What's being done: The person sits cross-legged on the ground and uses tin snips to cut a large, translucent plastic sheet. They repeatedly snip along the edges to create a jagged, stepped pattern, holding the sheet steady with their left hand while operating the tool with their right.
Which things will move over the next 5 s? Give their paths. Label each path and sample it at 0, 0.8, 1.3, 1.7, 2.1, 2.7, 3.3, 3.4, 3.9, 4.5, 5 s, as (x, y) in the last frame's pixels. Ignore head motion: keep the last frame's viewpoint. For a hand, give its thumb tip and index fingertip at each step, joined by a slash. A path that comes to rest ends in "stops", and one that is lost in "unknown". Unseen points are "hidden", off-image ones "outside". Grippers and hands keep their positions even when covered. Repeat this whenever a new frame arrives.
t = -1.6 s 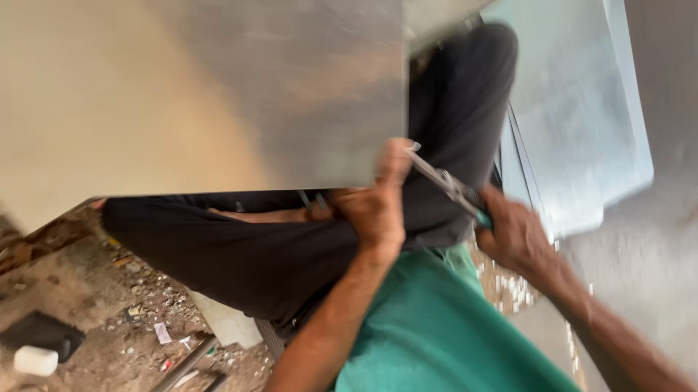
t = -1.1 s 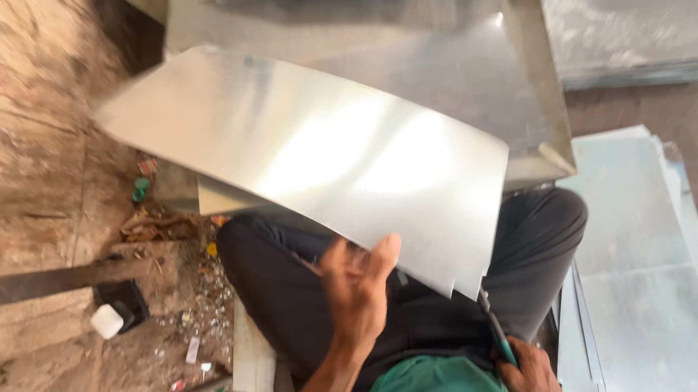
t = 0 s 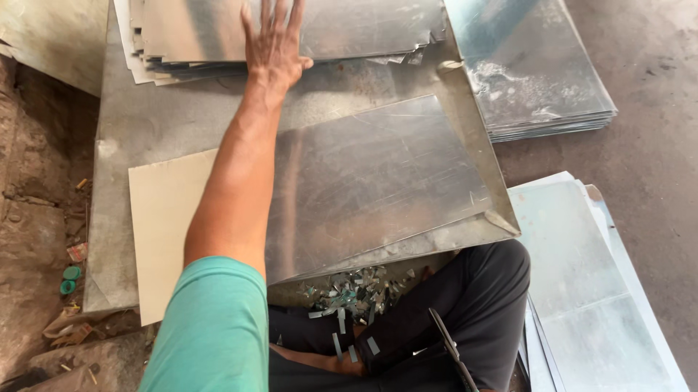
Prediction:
tin snips with green handles: hidden (457, 334) (403, 365) (366, 367) (373, 365) (420, 362) (425, 357) (424, 355) (458, 354) (438, 346) (439, 388)
shiny metal sheet: (322, 198) (322, 198) (281, 239) (310, 255) (296, 274) (284, 282) (290, 275) (282, 274) (265, 286) (326, 268) (279, 307)
left hand: (319, 61)/(301, 0) (227, 292)/(184, 275) (270, 342)/(279, 341) (283, 340)/(284, 323) (263, 308)/(272, 345) (369, 320)/(375, 312) (366, 320)/(362, 309) (353, 320)/(350, 315) (348, 343)/(345, 324) (406, 305)/(416, 298) (328, 353)/(334, 351)

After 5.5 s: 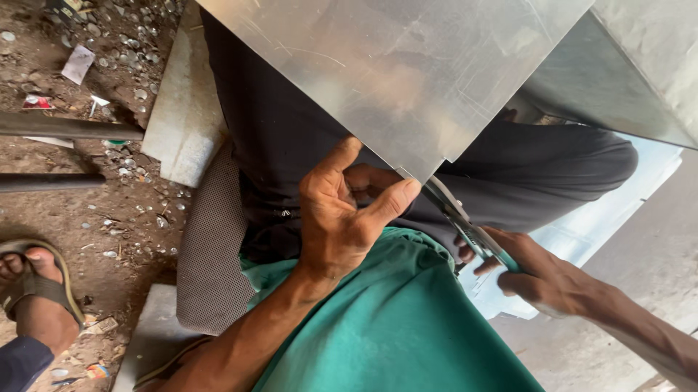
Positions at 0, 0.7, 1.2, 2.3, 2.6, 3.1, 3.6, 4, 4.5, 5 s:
tin snips with green handles: (464, 224) (469, 225) (502, 253) (460, 256) (454, 223) (465, 236) (472, 182) (469, 210) (478, 239) (469, 222)
shiny metal sheet: (398, 54) (407, 81) (429, 74) (556, 83) outside outside (696, 35) outside outside (565, 57)
left hand: (413, 185)/(397, 175) (419, 203)/(407, 183) (458, 234)/(451, 209) (424, 110)/(404, 135) (556, 115)/(540, 123) (432, 66)/(431, 78) (423, 124)/(390, 112) (485, 41)/(417, 70) (404, 117)/(400, 144) (445, 158)/(448, 152)
right hand: (507, 295)/(453, 236) (527, 292)/(489, 254) (511, 306)/(508, 301) (482, 289)/(470, 273) (459, 278)/(459, 263) (481, 291)/(462, 266) (510, 251)/(473, 218) (504, 255)/(491, 250) (468, 280)/(460, 278) (479, 301)/(452, 267)

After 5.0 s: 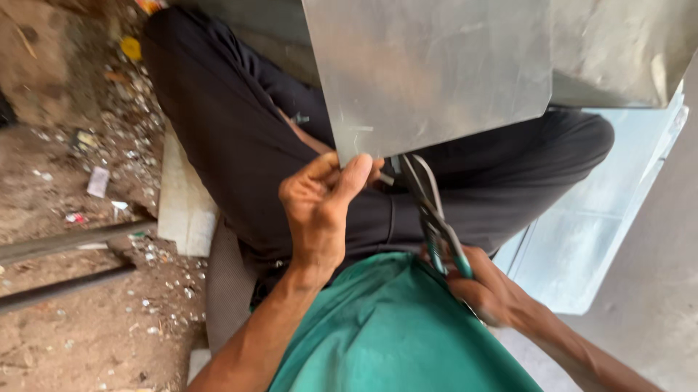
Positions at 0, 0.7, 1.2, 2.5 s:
tin snips with green handles: (432, 218) (425, 216) (466, 220) (446, 223)
shiny metal sheet: (431, 54) (454, 82) (383, 48) (442, 82)
left hand: (363, 161)/(368, 155) (379, 103)/(377, 127) (477, 132)/(475, 131) (401, 175)/(368, 160)
right hand: (458, 291)/(428, 265) (440, 275)/(426, 263) (456, 283)/(437, 250) (481, 295)/(437, 236)

